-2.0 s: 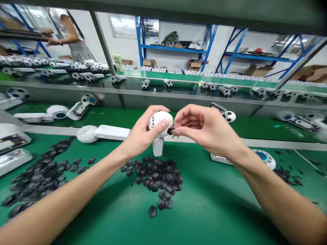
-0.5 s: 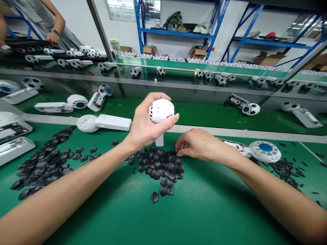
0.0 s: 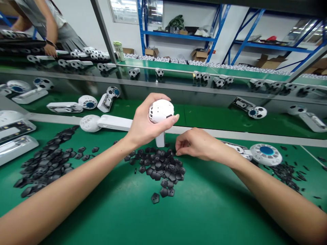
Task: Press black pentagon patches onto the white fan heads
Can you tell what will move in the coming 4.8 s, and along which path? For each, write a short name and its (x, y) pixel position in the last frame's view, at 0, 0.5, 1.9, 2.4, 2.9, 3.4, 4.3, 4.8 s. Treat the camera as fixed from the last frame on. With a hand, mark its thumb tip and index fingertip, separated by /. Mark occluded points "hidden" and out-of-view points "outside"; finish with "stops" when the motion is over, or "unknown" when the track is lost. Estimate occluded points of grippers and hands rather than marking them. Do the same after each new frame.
white folding handheld fan: (161, 119) (154, 117) (165, 151) (164, 153) (171, 161) (168, 165) (146, 111) hidden
black pentagon patch: (169, 116) (159, 109) (165, 119) (168, 117) (171, 114) (169, 110) hidden hidden
black pentagon patch: hidden (170, 148) (166, 134) (167, 133) (169, 131) (171, 129) hidden hidden
left hand: (181, 117)/(168, 103) (171, 109)/(160, 102) (179, 104)/(166, 121) (181, 103)/(168, 123) (183, 93)/(169, 126) (172, 83)/(173, 112) (161, 95)/(153, 99) unknown
right hand: (179, 152)/(179, 154) (171, 147)/(173, 149) (168, 135)/(167, 138) (162, 137)/(174, 134) (157, 132)/(175, 129) (166, 142)/(157, 98) (166, 143)/(168, 145) (171, 123)/(172, 123)

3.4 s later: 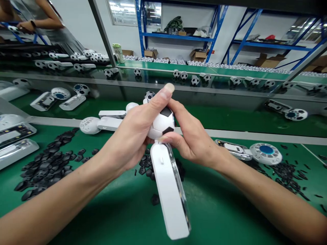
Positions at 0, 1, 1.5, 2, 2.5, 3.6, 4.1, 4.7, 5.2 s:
white folding handheld fan: (166, 167) (145, 113) hidden hidden hidden (165, 115) (162, 115) (155, 110) (149, 102)
black pentagon patch: hidden hidden hidden hidden (184, 104) (170, 120) hidden hidden hidden
left hand: (169, 85)/(170, 114) (159, 97)/(152, 101) unknown
right hand: (163, 144)/(154, 101) (166, 145)/(168, 146) (169, 124)/(171, 124) (179, 103)/(176, 103) (181, 100)/(184, 105) (168, 117)/(174, 124) (170, 120)/(174, 126) (175, 140)/(174, 144) (168, 158)/(167, 155)

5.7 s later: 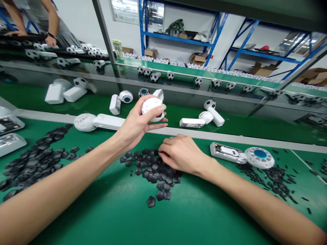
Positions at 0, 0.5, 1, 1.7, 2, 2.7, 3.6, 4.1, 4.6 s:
white folding handheld fan: (153, 106) (160, 103) (166, 103) (161, 100) (156, 98) (155, 94) (170, 98) (185, 115) (187, 121)
black pentagon patch: hidden (172, 126) (173, 125) hidden hidden (154, 118) hidden hidden hidden
left hand: (167, 107)/(159, 101) (167, 109)/(164, 110) (169, 115)/(170, 117) (173, 122)/(164, 116) (168, 114)/(159, 107) (161, 111)/(164, 104) (169, 118)/(169, 116) (180, 134)/(166, 128) (195, 139)/(169, 138)
right hand: (162, 154)/(163, 155) (172, 125)/(175, 131) (167, 127)/(173, 127) (177, 126)/(169, 122) (173, 147)/(170, 147) (174, 130)/(172, 128) (169, 123)/(178, 127) (159, 140)/(171, 136) (160, 148)/(166, 141)

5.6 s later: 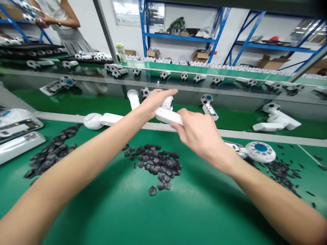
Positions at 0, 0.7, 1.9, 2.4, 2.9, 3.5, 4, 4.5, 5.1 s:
white folding handheld fan: (171, 117) (220, 108) stops
white folding handheld fan: (167, 103) (130, 101) (154, 121) (155, 120) (156, 118) (160, 122) (158, 123) (161, 122) (162, 121)
black pentagon patch: hidden hidden hidden hidden (171, 109) (167, 115) (163, 122) hidden hidden
left hand: (178, 89)/(170, 91) (117, 67)/(117, 73) (167, 111)/(158, 101) unknown
right hand: (178, 122)/(182, 118) (160, 140)/(159, 136) unknown

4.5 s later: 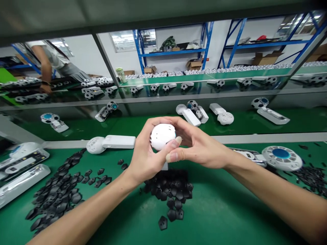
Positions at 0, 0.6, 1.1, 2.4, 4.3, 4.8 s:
white folding handheld fan: (163, 142) (164, 141) (152, 130) (151, 130) (151, 143) (152, 150)
black pentagon patch: hidden hidden (159, 125) (151, 125) (154, 152) (153, 162)
left hand: (181, 139)/(172, 127) (184, 135)/(173, 125) (163, 113)/(155, 114) (148, 110)/(153, 112) (152, 127)/(157, 135) (152, 131)/(163, 143)
right hand: (163, 160)/(157, 125) (163, 154)/(159, 123) (183, 172)/(187, 167) (174, 155)/(174, 155) unknown

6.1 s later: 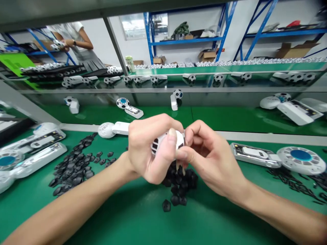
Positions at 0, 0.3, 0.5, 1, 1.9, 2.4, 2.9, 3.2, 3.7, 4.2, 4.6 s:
white folding handheld fan: (171, 145) (157, 124) (155, 121) (154, 121) (151, 119) (153, 101) (153, 93) (163, 105) (169, 105) (178, 107) (175, 105)
black pentagon patch: (181, 146) (158, 114) (155, 110) (157, 109) (150, 115) (151, 104) (159, 113) (165, 121) hidden hidden hidden
black pentagon patch: hidden hidden hidden (173, 157) (192, 147) (186, 143) (177, 138) (183, 135) (183, 136) (184, 133) hidden
left hand: (176, 134)/(183, 144) (157, 102)/(165, 116) (154, 97)/(159, 111) (154, 98)/(159, 112) (158, 97)/(153, 122) (149, 88)/(151, 92) (158, 103)/(155, 85) (165, 99)/(163, 101) (177, 112)/(179, 110) (182, 117)/(189, 121) (189, 126)/(185, 120)
right hand: (163, 152)/(187, 148) (174, 148)/(177, 149) (180, 158)/(180, 157) (186, 157)/(179, 161) (198, 146)/(197, 152) (189, 146)/(189, 151) (188, 136)/(175, 141) (191, 134)/(185, 137) (202, 144)/(189, 150) (180, 133)/(202, 125) (183, 133)/(201, 125)

